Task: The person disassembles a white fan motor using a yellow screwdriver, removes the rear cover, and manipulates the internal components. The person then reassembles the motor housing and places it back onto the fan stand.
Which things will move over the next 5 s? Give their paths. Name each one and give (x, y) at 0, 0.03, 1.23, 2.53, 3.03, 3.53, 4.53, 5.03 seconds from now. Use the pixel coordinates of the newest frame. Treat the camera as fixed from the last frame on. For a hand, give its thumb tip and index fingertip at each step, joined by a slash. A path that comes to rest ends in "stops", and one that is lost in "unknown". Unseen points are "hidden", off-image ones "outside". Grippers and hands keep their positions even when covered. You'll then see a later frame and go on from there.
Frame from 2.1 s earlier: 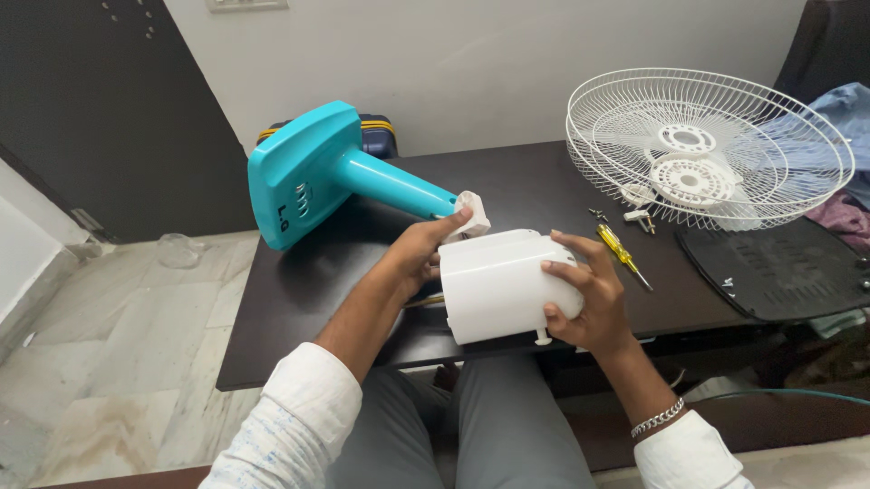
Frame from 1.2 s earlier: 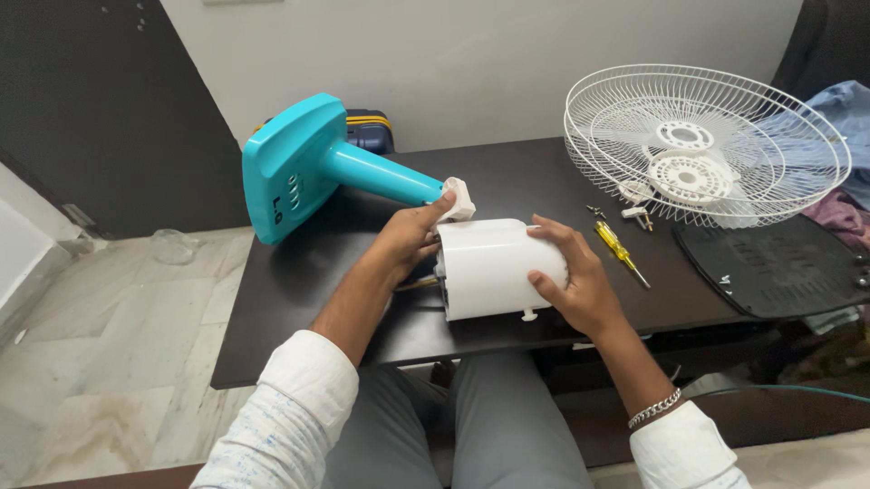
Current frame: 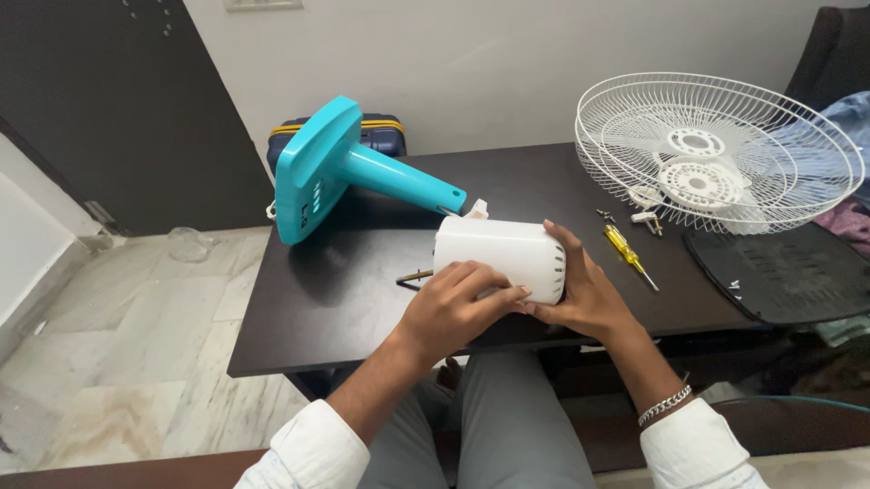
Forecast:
left hand: (513, 309)/(520, 293) (515, 310)/(517, 292) (518, 315)/(498, 292) (499, 309)/(513, 295) (494, 310)/(511, 297) (493, 315)/(511, 297) (496, 303)/(487, 298) (510, 297)/(474, 302)

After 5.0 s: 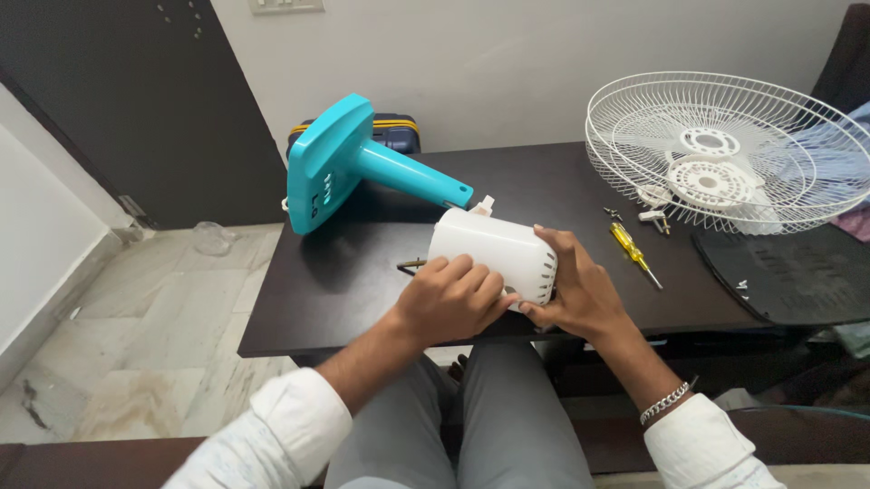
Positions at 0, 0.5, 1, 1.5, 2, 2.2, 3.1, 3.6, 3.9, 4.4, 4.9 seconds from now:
white fan motor housing: (493, 255) (486, 265) (489, 265) (488, 266) (486, 260) (485, 260) (479, 266) (477, 267) (477, 269) (504, 277) (503, 275)
left hand: (511, 293)/(476, 297) (500, 301)/(485, 324) (474, 298)/(494, 330) (498, 307)/(502, 325) (496, 305)/(472, 313) (490, 299)/(474, 313) (473, 310)/(491, 330) (460, 312)/(478, 329) (466, 317)/(493, 341) (390, 216)/(388, 217) (471, 224)/(474, 231)
right hand: (513, 306)/(540, 227) (504, 321)/(533, 240) (501, 320)/(520, 252) (504, 318)/(521, 249) (501, 313)/(520, 234) (499, 315)/(518, 238) (498, 326)/(496, 269) (498, 322)/(494, 270) (508, 323)/(496, 283) (556, 304)/(529, 302) (546, 298)/(525, 313)

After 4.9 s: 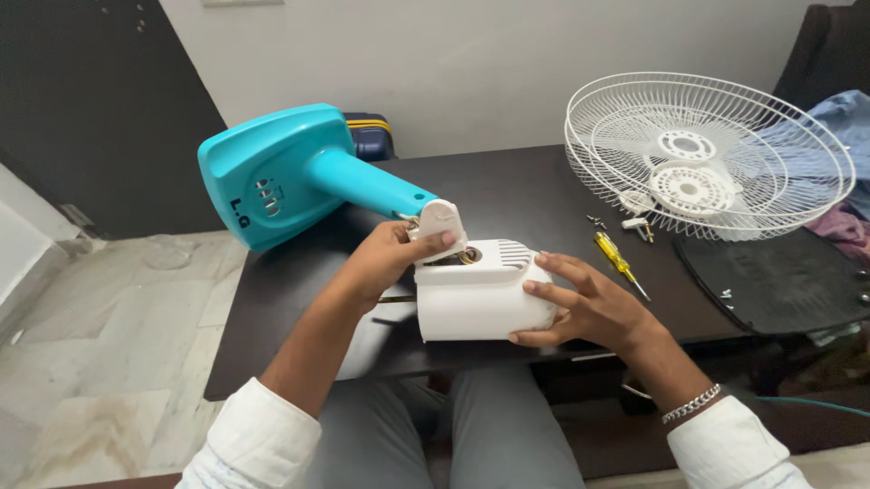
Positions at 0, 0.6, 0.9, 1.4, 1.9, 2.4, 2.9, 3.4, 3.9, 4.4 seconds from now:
white fan motor housing: (485, 292) (480, 290) (483, 290) (479, 292) (482, 277) (480, 268) (478, 273) stops
left hand: (449, 240)/(452, 246) (453, 241)/(448, 240) (448, 244)/(446, 241) (470, 229)/(466, 231) (431, 201)/(432, 226) (477, 319)/(492, 291) (488, 337)/(487, 318) (474, 336)/(493, 326) (494, 333)/(502, 317) (478, 334)/(508, 324)
right hand: (530, 313)/(509, 334) (533, 300)/(508, 325) (536, 295)/(512, 326) (535, 331)/(511, 313) (527, 336)/(521, 261) (516, 327)/(519, 235) (512, 332)/(516, 244) (512, 329)/(517, 242) stops

